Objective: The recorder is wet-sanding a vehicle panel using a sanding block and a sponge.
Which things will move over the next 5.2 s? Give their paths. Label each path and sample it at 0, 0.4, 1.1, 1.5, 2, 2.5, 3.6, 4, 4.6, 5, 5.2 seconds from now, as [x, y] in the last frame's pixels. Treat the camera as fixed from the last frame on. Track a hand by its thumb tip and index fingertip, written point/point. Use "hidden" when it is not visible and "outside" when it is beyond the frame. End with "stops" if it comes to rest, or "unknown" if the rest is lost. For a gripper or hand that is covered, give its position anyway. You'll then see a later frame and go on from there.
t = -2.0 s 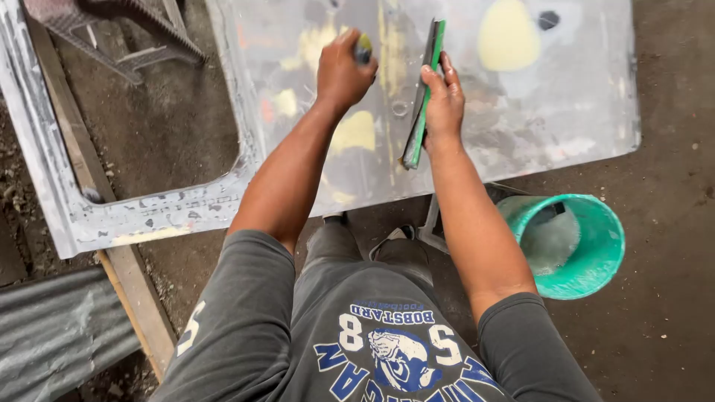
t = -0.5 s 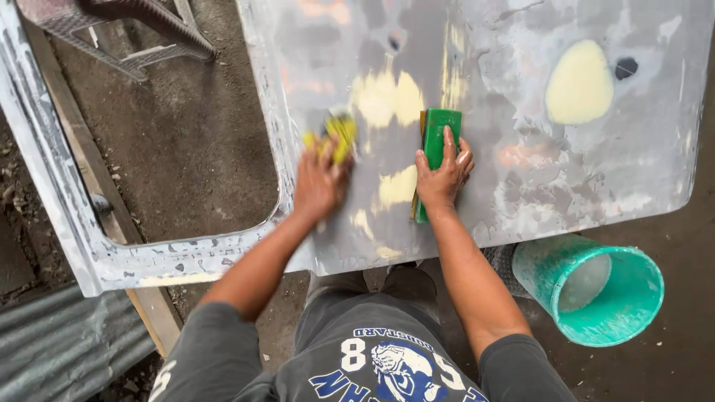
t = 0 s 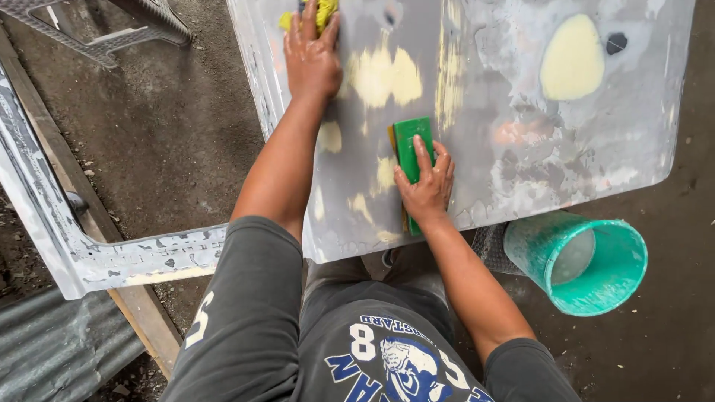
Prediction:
green sanding block with sandpaper: [416, 176] [412, 118] [426, 92] [421, 196] [422, 177] [421, 107] [412, 140] [412, 181] [416, 167] [424, 101] [422, 131]
yellow and dark mesh sponge: [313, 13] [321, 117] [322, 109] [321, 109] [323, 111] [322, 111] [361, 158] [346, 128] stops
left hand: [337, 54]/[346, 25] [338, 151]/[340, 123] [345, 143]/[343, 117] [343, 139]/[340, 112] [344, 144]/[329, 107] [342, 143]/[333, 109] [370, 186]/[364, 155] [353, 150]/[343, 121] stops
right hand: [398, 170]/[418, 136] [390, 116]/[407, 75] [403, 83]/[430, 43] [404, 191]/[421, 158] [404, 172]/[422, 136] [400, 98]/[424, 58] [393, 138]/[408, 98] [393, 180]/[408, 141] [397, 161]/[416, 121] [401, 98]/[425, 56] [402, 126]/[425, 85]

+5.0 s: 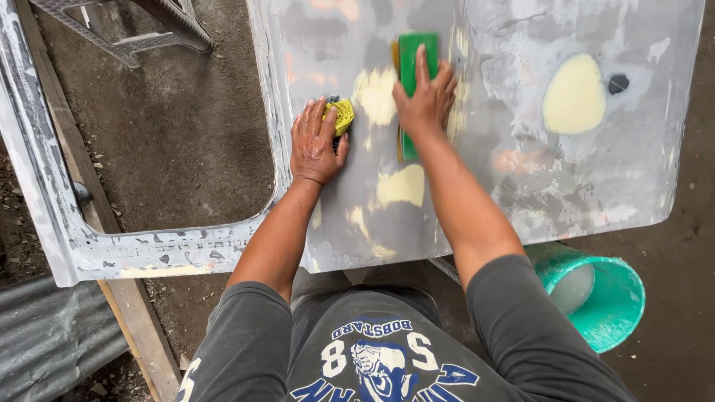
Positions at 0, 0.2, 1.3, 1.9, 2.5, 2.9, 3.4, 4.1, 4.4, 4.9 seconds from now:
green sanding block with sandpaper: [417, 97] [412, 128] [419, 95] [404, 126] [409, 158] [413, 162] [423, 76] [411, 105] [414, 180] [416, 168]
right hand: [394, 92]/[421, 51] [393, 121]/[419, 81] [399, 85]/[427, 41] [384, 121]/[405, 78] [391, 150]/[412, 110] [395, 157]/[418, 118] [401, 67]/[429, 23] [391, 100]/[415, 58] [395, 178]/[415, 142] [399, 162]/[420, 123]

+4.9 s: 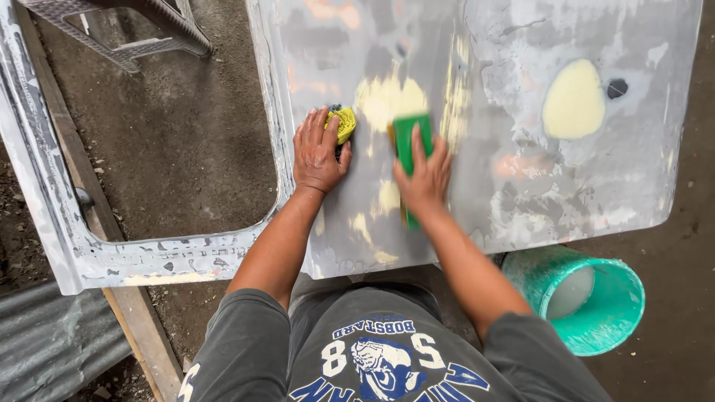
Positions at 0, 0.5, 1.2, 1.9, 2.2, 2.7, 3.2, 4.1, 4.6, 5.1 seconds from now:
green sanding block with sandpaper: [413, 171] [392, 77] [390, 85] [390, 110] [390, 203] [386, 190] [375, 114] [388, 200] [384, 167] [415, 85]
right hand: [396, 165]/[417, 126] [374, 68]/[393, 18] [368, 79]/[386, 31] [372, 106]/[389, 59] [375, 205]/[381, 167] [368, 190]/[375, 149] [358, 114]/[370, 69] [372, 205]/[376, 166] [367, 168]/[376, 124] [394, 80]/[419, 34]

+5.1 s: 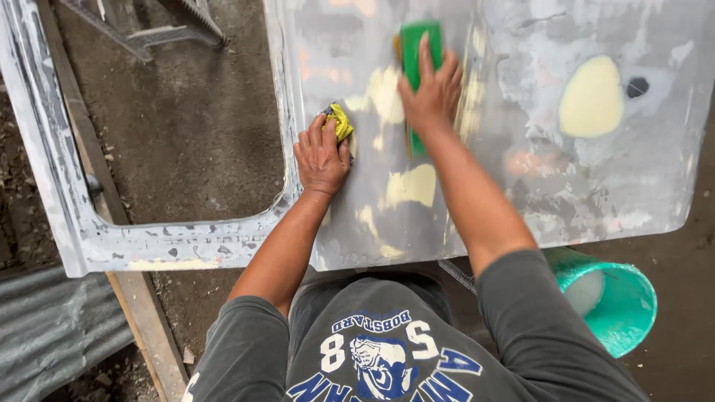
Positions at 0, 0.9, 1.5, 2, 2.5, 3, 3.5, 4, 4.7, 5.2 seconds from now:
green sanding block with sandpaper: [421, 88] [421, 201] [417, 174] [423, 104] [423, 91] [415, 164] [410, 188] [426, 109] [423, 116] [434, 74]
yellow and dark mesh sponge: [337, 123] [344, 117] [348, 117] stops
right hand: [400, 82]/[427, 37] [403, 192]/[426, 157] [400, 165]/[426, 128] [403, 96]/[433, 52] [401, 81]/[432, 37] [396, 160]/[416, 122] [392, 183]/[412, 146] [407, 99]/[437, 58] [402, 107]/[433, 64] [415, 60]/[446, 17]

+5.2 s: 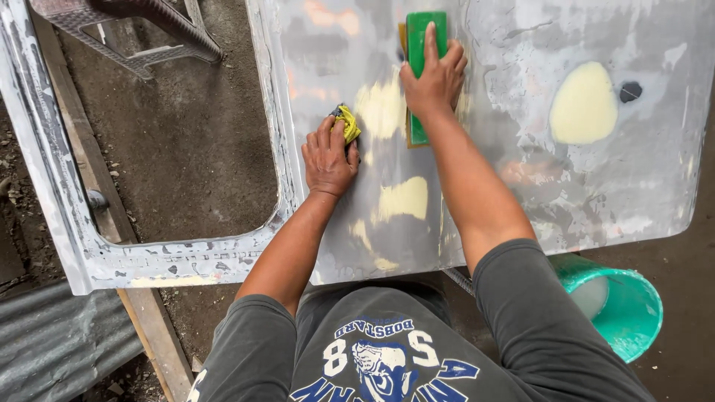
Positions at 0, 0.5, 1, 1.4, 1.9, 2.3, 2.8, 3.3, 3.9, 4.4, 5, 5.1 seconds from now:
green sanding block with sandpaper: [425, 79] [419, 154] [415, 202] [422, 94] [408, 113] [405, 195] [404, 133] [401, 91] [418, 92] [421, 170] [414, 199] [414, 156]
right hand: [405, 67]/[433, 23] [398, 146]/[422, 106] [397, 192]/[419, 156] [404, 84]/[433, 42] [389, 106]/[410, 61] [388, 192]/[404, 154] [384, 130]/[404, 86] [379, 86]/[401, 40] [393, 89]/[419, 43] [402, 164]/[424, 125] [395, 200]/[410, 162] [395, 151]/[414, 109]

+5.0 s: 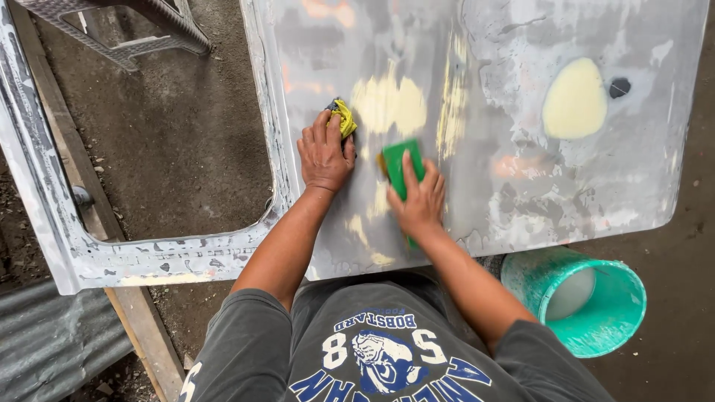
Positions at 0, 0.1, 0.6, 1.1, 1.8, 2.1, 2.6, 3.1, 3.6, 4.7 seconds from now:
green sanding block with sandpaper: [408, 194] [408, 151] [402, 201] [409, 135] [407, 172] [388, 122] [395, 177] [396, 163] [396, 80] [401, 144]
yellow and dark mesh sponge: [341, 117] [343, 117] [343, 119] [342, 119] [343, 122] [344, 126] [342, 145] [345, 148] stops
left hand: [349, 142]/[336, 116] [350, 143]/[337, 115] [351, 142]/[339, 116] [349, 143]/[337, 116] [350, 144]/[339, 119] [350, 153]/[338, 125] [349, 171]/[336, 142] [350, 170]/[338, 143] stops
right hand: [389, 196]/[405, 157] [389, 146]/[409, 104] [386, 196]/[402, 158] [390, 129]/[414, 87] [388, 169]/[409, 129] [369, 118]/[386, 73] [377, 179]/[390, 139] [378, 162]/[396, 119] [375, 71]/[395, 27] [382, 141]/[396, 98]

